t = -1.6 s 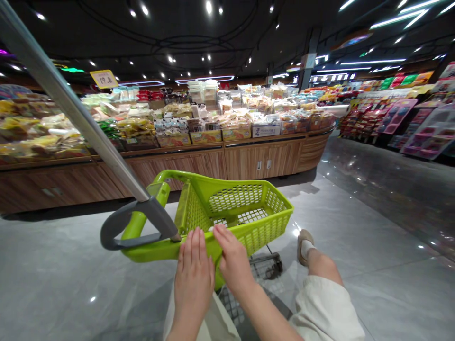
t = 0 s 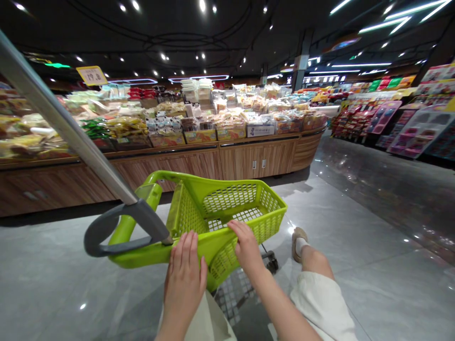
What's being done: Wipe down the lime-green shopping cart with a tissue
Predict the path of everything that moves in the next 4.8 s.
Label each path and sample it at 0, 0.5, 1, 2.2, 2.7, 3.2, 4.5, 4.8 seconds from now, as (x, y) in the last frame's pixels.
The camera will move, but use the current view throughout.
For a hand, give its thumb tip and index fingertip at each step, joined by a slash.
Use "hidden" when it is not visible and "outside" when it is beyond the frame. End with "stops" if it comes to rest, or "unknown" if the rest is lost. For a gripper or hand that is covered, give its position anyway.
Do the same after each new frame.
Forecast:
lime-green shopping cart: (210, 216) (216, 217) (217, 217) (223, 220) (228, 225) stops
white tissue: (227, 224) (202, 233) (242, 223) (221, 234) (206, 236) (221, 236) (217, 236) (241, 235)
right hand: (240, 245)/(223, 224) (218, 258)/(204, 231) (253, 249)/(239, 222) (238, 264)/(220, 234) (218, 267)/(202, 238) (239, 266)/(222, 235) (234, 268)/(217, 236) (261, 267)/(241, 237)

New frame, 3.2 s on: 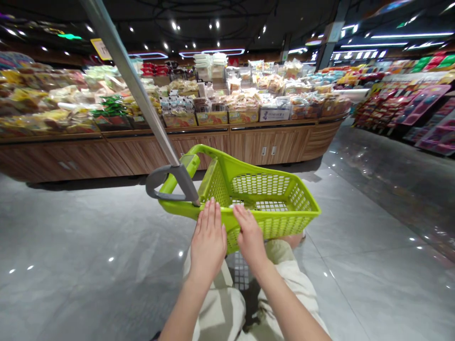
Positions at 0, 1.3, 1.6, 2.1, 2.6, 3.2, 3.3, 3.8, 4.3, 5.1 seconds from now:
white tissue: (232, 207) (229, 206) (249, 208) (223, 206) (243, 208) (265, 208) (244, 206) (270, 209) (222, 206) (241, 208)
right hand: (247, 231)/(233, 206) (242, 232)/(229, 206) (265, 234)/(250, 209) (236, 233)/(222, 207) (252, 231)/(241, 206) (272, 232)/(263, 206) (254, 232)/(242, 205) (282, 232)/(271, 208) (235, 234)/(220, 206) (256, 235)/(243, 208)

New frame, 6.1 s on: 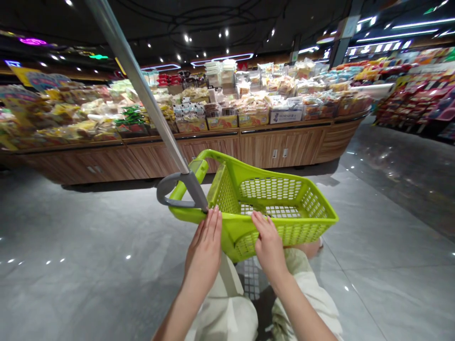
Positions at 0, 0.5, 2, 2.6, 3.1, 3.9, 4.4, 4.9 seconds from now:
white tissue: (253, 214) (266, 216) (276, 214) (252, 215) (225, 211) (227, 211) (241, 212) (285, 216)
left hand: (212, 238)/(223, 213) (218, 237)/(223, 213) (226, 235)/(223, 211) stops
right hand: (262, 239)/(248, 211) (282, 243)/(269, 215) (289, 241)/(279, 214) (268, 245)/(255, 215) (236, 238)/(225, 211) (237, 238)/(224, 212) (254, 240)/(244, 211) (295, 242)/(285, 214)

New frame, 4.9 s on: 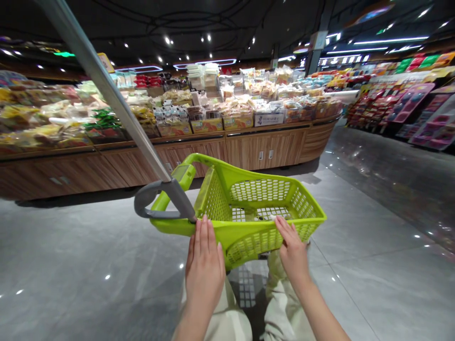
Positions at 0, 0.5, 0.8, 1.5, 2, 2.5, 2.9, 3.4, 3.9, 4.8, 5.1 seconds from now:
white tissue: (275, 219) (234, 220) (264, 217) (268, 217) (252, 218) (211, 218) (271, 218) (229, 217) (229, 215) (216, 216) (251, 215)
right hand: (286, 244)/(275, 217) (252, 250)/(237, 220) (275, 244)/(264, 216) (278, 244)/(266, 215) (270, 249)/(255, 219) (221, 248)/(207, 219) (286, 244)/(271, 217) (247, 247)/(230, 217) (243, 241)/(229, 215) (227, 241)/(213, 215) (269, 243)/(254, 215)

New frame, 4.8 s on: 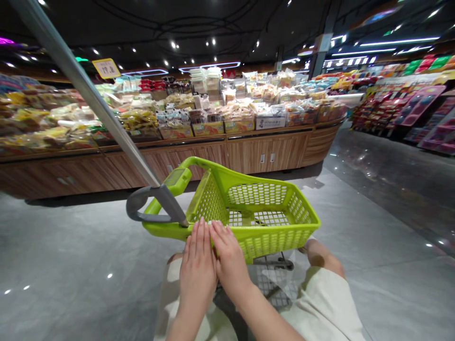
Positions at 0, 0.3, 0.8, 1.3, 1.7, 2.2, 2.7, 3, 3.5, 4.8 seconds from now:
lime-green shopping cart: (232, 210) (229, 210) (229, 211) (230, 212) (229, 212) (230, 213) (230, 213) (227, 214) (226, 214) (222, 215)
white tissue: (210, 224) (246, 223) (214, 224) (244, 223) (232, 226) (209, 224) (234, 223) (223, 226) (259, 223) (267, 223)
left hand: (210, 247)/(209, 224) (210, 246)/(206, 223) (209, 247)/(206, 223) (209, 247)/(204, 224) (208, 248)/(204, 224) (207, 248)/(205, 225) (208, 249)/(205, 226) (206, 251)/(202, 227) (248, 247)/(251, 220) (264, 246)/(268, 222)
right hand: (221, 250)/(207, 223) (264, 253)/(249, 224) (230, 254)/(212, 223) (257, 251)/(242, 222) (251, 255)/(234, 227) (219, 250)/(204, 223) (244, 250)/(229, 222) (239, 255)/(223, 226) (274, 248)/(259, 221) (280, 249)/(266, 223)

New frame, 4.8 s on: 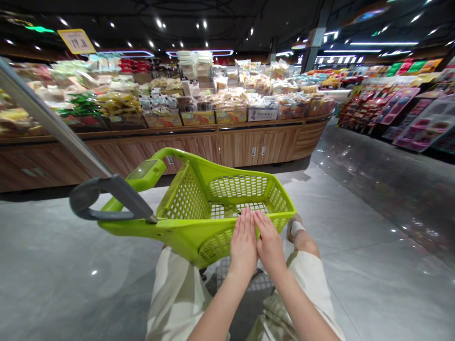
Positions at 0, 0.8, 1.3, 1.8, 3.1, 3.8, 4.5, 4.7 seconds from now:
white tissue: (254, 212) (265, 211) (254, 213) (265, 211) (276, 209) (284, 209) (284, 209) (252, 213)
right hand: (265, 237)/(252, 213) (279, 236)/(266, 212) (266, 239)/(251, 214) (276, 234)/(265, 211) (285, 230)/(275, 209) (290, 227)/(283, 208) (291, 228)/(283, 208) (263, 236)/(252, 213)

